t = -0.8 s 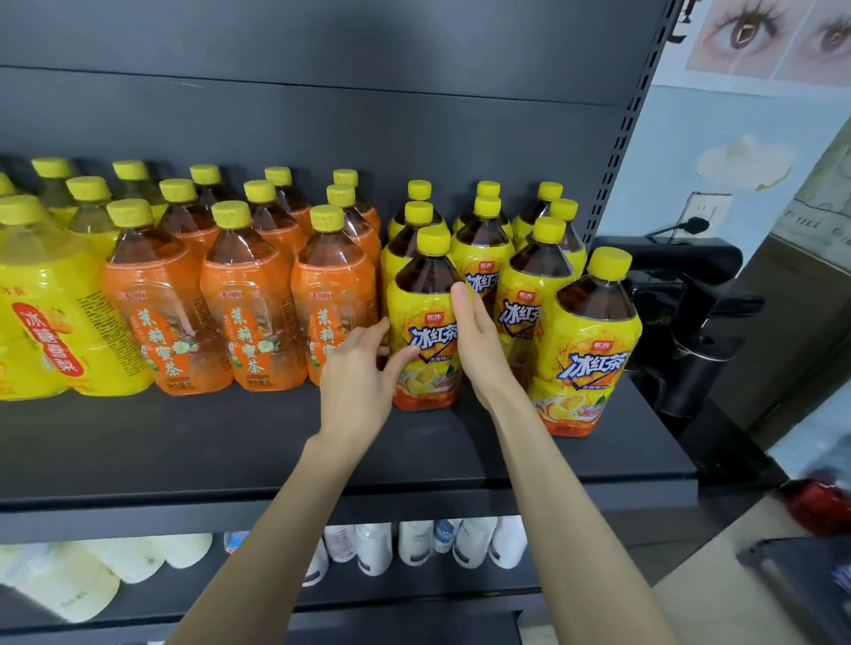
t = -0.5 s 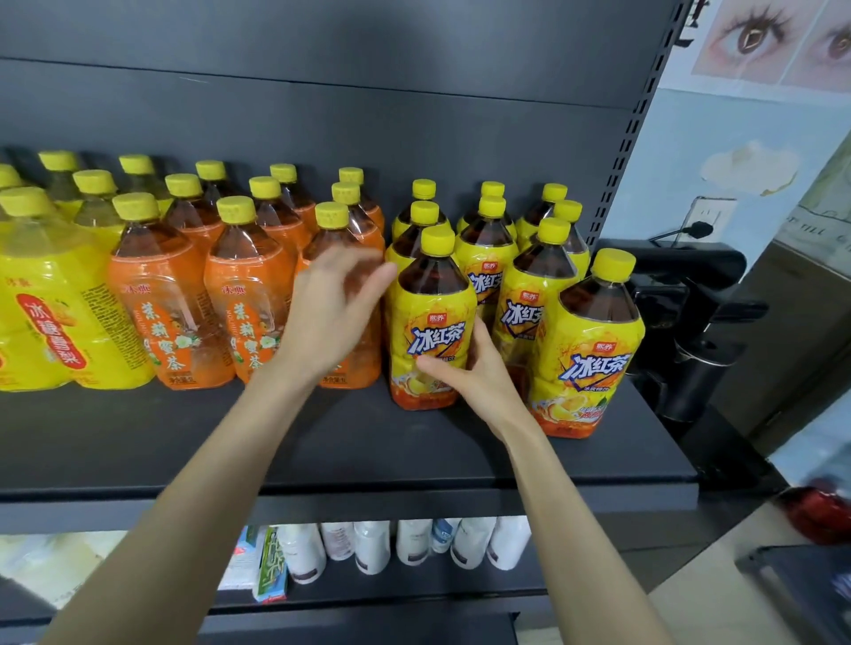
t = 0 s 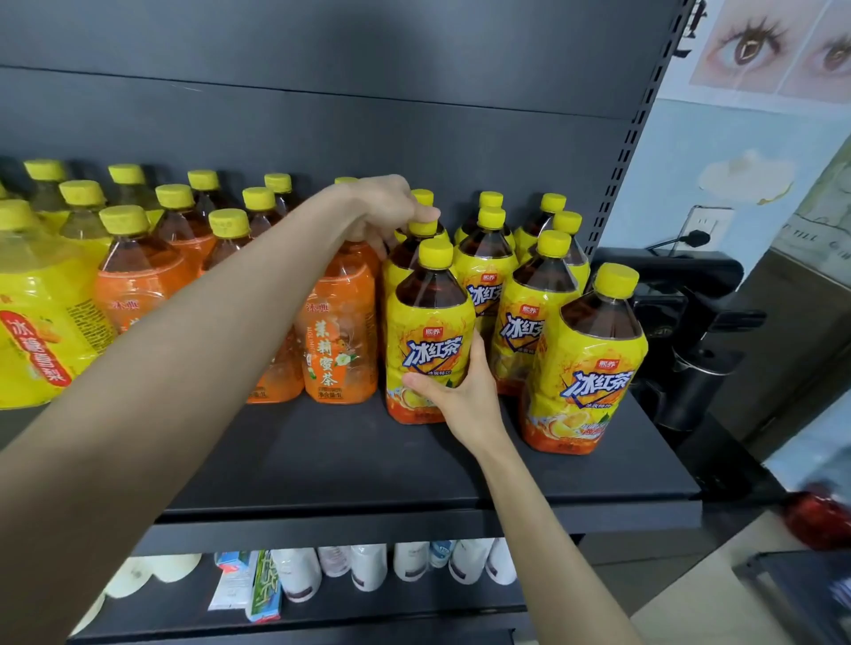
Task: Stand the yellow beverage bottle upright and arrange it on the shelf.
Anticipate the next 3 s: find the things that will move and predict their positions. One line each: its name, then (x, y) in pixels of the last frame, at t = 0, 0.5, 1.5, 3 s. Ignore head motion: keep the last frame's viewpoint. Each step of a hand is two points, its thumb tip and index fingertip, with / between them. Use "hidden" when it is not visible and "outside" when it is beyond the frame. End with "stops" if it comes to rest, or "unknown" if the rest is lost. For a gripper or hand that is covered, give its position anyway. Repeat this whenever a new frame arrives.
yellow iced tea bottle: (429, 346) (422, 328) (402, 315) (402, 315)
yellow iced tea bottle: (586, 370) (586, 370) (586, 370) (578, 331)
yellow iced tea bottle: (532, 317) (532, 317) (532, 317) (512, 326)
left hand: (440, 216)/(422, 223) (437, 196)/(425, 209) (496, 297)/(488, 287) (514, 341)/(468, 306)
right hand: (404, 378)/(451, 321) (395, 355)/(448, 303) (608, 355)/(641, 343) (580, 345)/(595, 309)

